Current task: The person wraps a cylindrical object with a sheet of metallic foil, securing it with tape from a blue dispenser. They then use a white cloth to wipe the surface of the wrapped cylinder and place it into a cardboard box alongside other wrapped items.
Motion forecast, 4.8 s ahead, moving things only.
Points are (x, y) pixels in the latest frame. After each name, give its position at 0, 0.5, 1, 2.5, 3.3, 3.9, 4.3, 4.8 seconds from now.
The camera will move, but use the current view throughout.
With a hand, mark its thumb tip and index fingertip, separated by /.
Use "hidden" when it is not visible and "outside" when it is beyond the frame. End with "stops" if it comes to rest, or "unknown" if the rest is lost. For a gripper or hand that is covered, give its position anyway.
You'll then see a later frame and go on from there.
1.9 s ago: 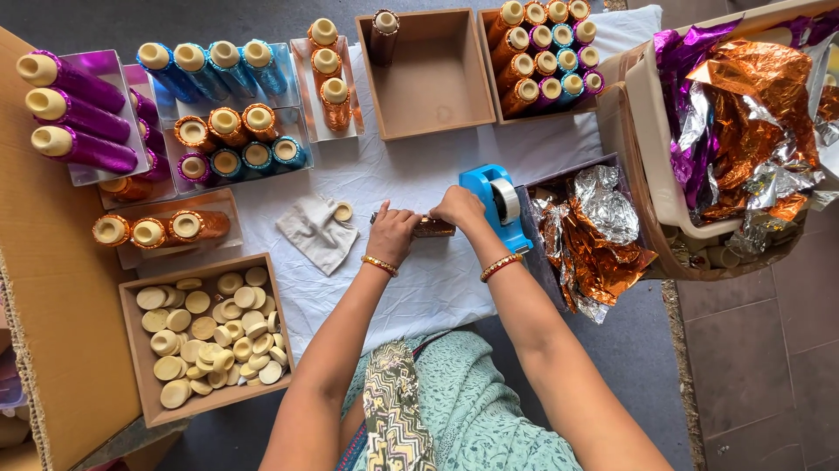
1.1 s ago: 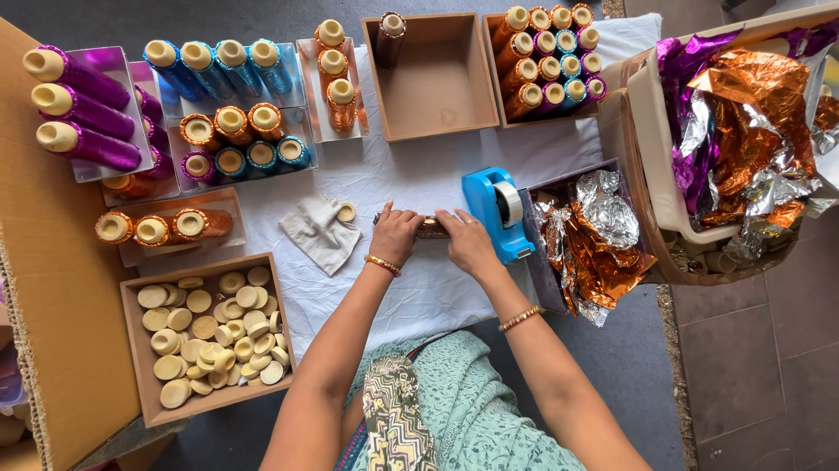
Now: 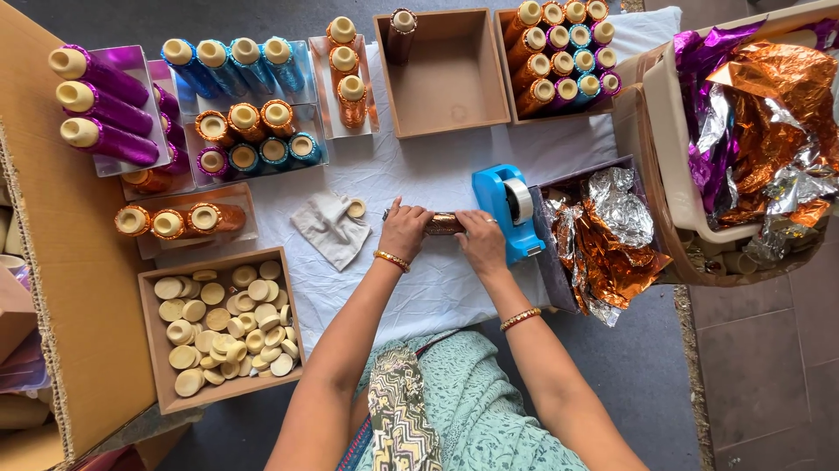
brown foil-wrapped cylinder: (435, 224) (431, 226) (424, 209) (416, 204) (419, 208) (422, 207) (425, 207) (396, 180)
left hand: (425, 234)/(433, 215) (426, 235)/(426, 217) (400, 201)/(407, 188) (417, 212)/(406, 195) (419, 210)/(410, 196) (420, 206)/(420, 192) (418, 207)/(421, 192) (374, 282)/(358, 251)
right hand: (456, 236)/(457, 211) (432, 235)/(431, 209) (432, 222)/(425, 193) (427, 211)/(438, 194) (429, 207)/(424, 197) (425, 213)/(426, 196) (420, 219)/(426, 194) (389, 191)/(393, 159)

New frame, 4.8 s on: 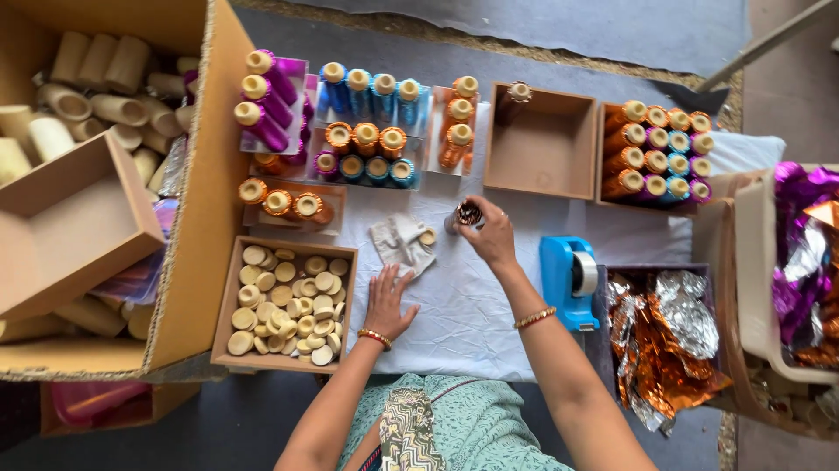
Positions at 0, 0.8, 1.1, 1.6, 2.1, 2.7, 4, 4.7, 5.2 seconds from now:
brown foil-wrapped cylinder: (464, 217) (438, 197) stops
small white cloth: (401, 245) (401, 245) (401, 245) (401, 245) (403, 249) (421, 300) (418, 258) (446, 261) (458, 285)
left hand: (416, 305)/(411, 272) (419, 316)/(416, 275) (418, 314)/(416, 272) (406, 298)/(404, 284) (405, 265)/(381, 248) (424, 294)/(425, 287) (427, 262)/(430, 259) (444, 262)/(442, 253) (450, 271)/(443, 265)
right hand: (456, 225)/(468, 198) (465, 220)/(482, 188) (465, 270)/(467, 242) (466, 312)/(463, 295) (419, 293)/(417, 269) (421, 308)/(418, 274) (431, 272)/(426, 254) (464, 274)/(456, 256) (466, 279)/(463, 262)

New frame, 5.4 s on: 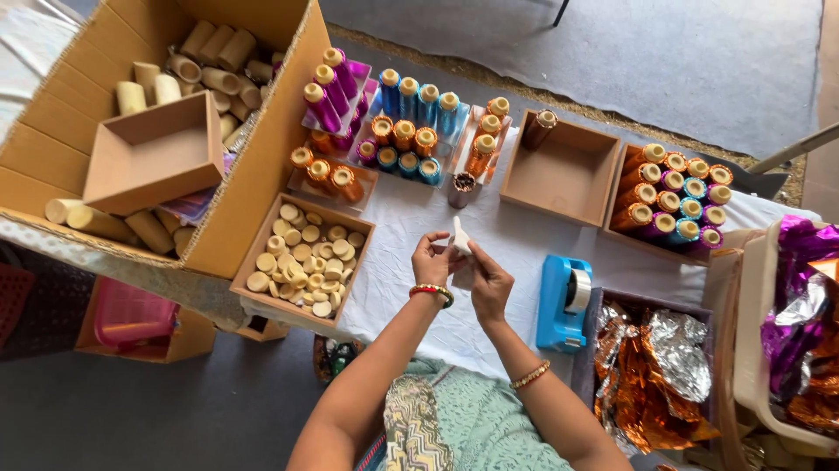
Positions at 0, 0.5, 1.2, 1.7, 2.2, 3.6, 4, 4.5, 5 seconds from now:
small white cloth: (460, 249) (465, 251) (461, 240) (470, 258) (444, 249) (444, 242) (451, 267) (465, 252) (462, 251)
round wooden cap: hidden hidden (455, 260) (432, 252) hidden hidden hidden hidden (451, 242)
left hand: (457, 244)/(452, 235) (461, 250)/(457, 244) (440, 246)/(456, 243) (416, 234)/(438, 233) (430, 245)/(435, 228) (436, 235)/(446, 212) (430, 227)/(451, 221) (456, 253)/(458, 229) (451, 248)/(452, 241)
right hand: (472, 259)/(473, 243) (473, 253)/(473, 243) (463, 254)/(464, 245) (468, 258)/(471, 244) (441, 269)/(438, 260) (443, 254)/(441, 243) (443, 261)/(443, 249) (468, 247)/(464, 238) (464, 254)/(463, 241)

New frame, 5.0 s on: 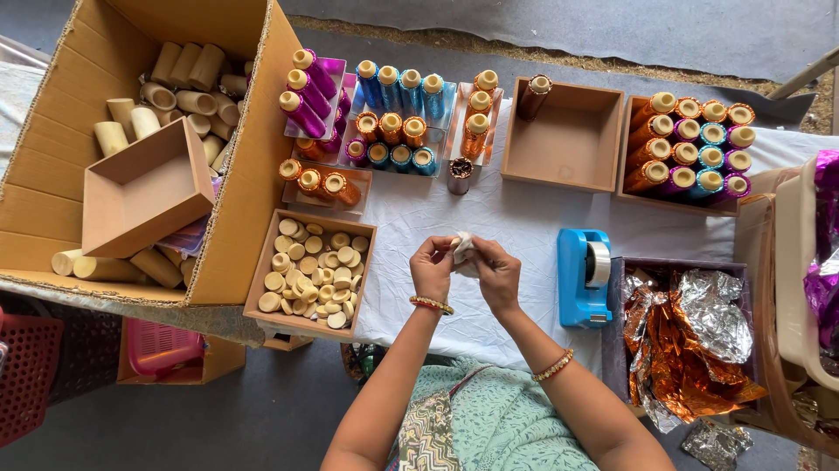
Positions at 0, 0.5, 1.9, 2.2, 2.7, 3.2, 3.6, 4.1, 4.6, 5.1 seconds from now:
small white cloth: (464, 254) (456, 253) (451, 260) (466, 303) (453, 263) (468, 298) (458, 271) (465, 253) (478, 270) (490, 258)
round wooden cap: (455, 243) hidden hidden hidden hidden hidden hidden hidden (472, 257) hidden
left hand: (456, 248)/(457, 241) (438, 243)/(460, 235) (445, 250)/(456, 231) (433, 249)/(443, 231) (448, 247)/(458, 230) (450, 251)/(457, 224) (451, 248)/(464, 231) (447, 236)/(463, 219) (459, 241)/(468, 237) (479, 257)/(480, 251)
right hand: (471, 254)/(467, 240) (456, 265)/(450, 253) (455, 266)/(451, 256) (449, 271)/(450, 266) (461, 272)/(453, 264) (463, 275)/(460, 265) (459, 278)/(457, 268) (467, 258)/(468, 244) (473, 258)/(472, 249) (473, 256)/(462, 233)

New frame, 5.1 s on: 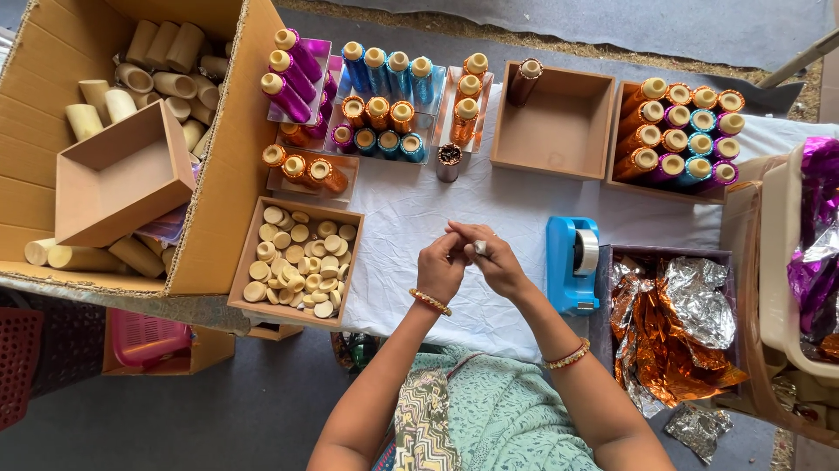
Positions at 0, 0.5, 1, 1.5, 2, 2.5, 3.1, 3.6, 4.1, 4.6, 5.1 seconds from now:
small white cloth: (480, 249) (482, 242) (482, 248) (490, 243) (474, 246) (472, 246) (462, 241) (467, 239) (466, 237) (483, 246) (464, 245)
left hand: (468, 248)/(469, 241) (471, 247)/(470, 237) (463, 237)/(468, 234) (474, 245)/(480, 240) (469, 240)/(470, 234) (467, 239)/(468, 234) (456, 233)/(452, 228) (462, 237)/(457, 229) (461, 232)/(456, 227) (452, 231)/(457, 234) (458, 243)/(462, 223)
right hand: (462, 247)/(451, 223) (467, 240)/(456, 215) (480, 235)/(471, 208) (472, 240)/(501, 191) (472, 239)/(467, 220) (472, 241)/(466, 225) (462, 244)/(462, 222) (465, 243)/(463, 222) (466, 240)/(464, 219) (478, 233)/(475, 223) (470, 248)/(466, 237)

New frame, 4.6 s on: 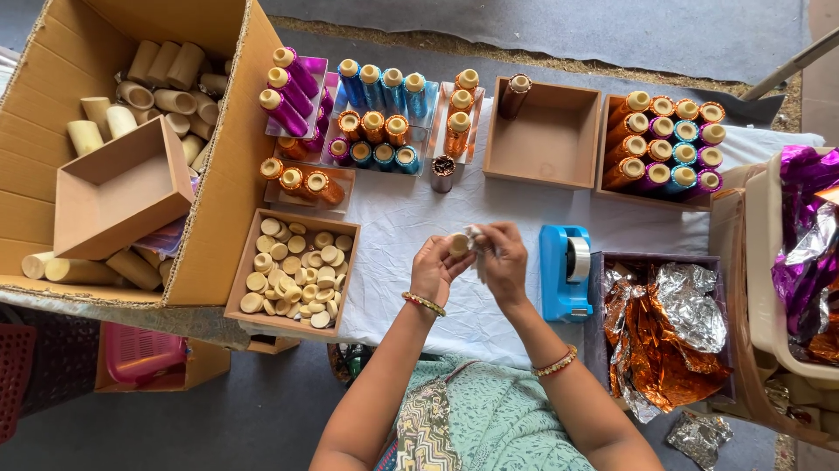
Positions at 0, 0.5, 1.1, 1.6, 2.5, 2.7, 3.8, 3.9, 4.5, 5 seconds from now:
small white cloth: (478, 250) (460, 249) (468, 273) (462, 248) (477, 271) (490, 255) (497, 248) stops
round wooden cap: (459, 245) (454, 246) (459, 245) (450, 250) (436, 258) (429, 273) (437, 237) (435, 237) (436, 213) (458, 171)
left hand: (448, 237)/(453, 240) (455, 247)/(458, 228) (465, 254)/(464, 233) (447, 241)/(465, 246) (438, 260)/(441, 249) (428, 267)/(430, 258) (421, 273)/(423, 264) (417, 280)/(419, 272) (408, 276)/(414, 280) (409, 277)/(413, 282)
right hand: (474, 238)/(471, 228) (466, 252)/(462, 242) (467, 251)/(461, 249) (473, 260)/(459, 253) (474, 261)/(469, 257) (500, 249)/(504, 226) (445, 252)/(437, 231) (442, 243)/(433, 230) (434, 223)/(437, 204) (455, 180)/(455, 161)

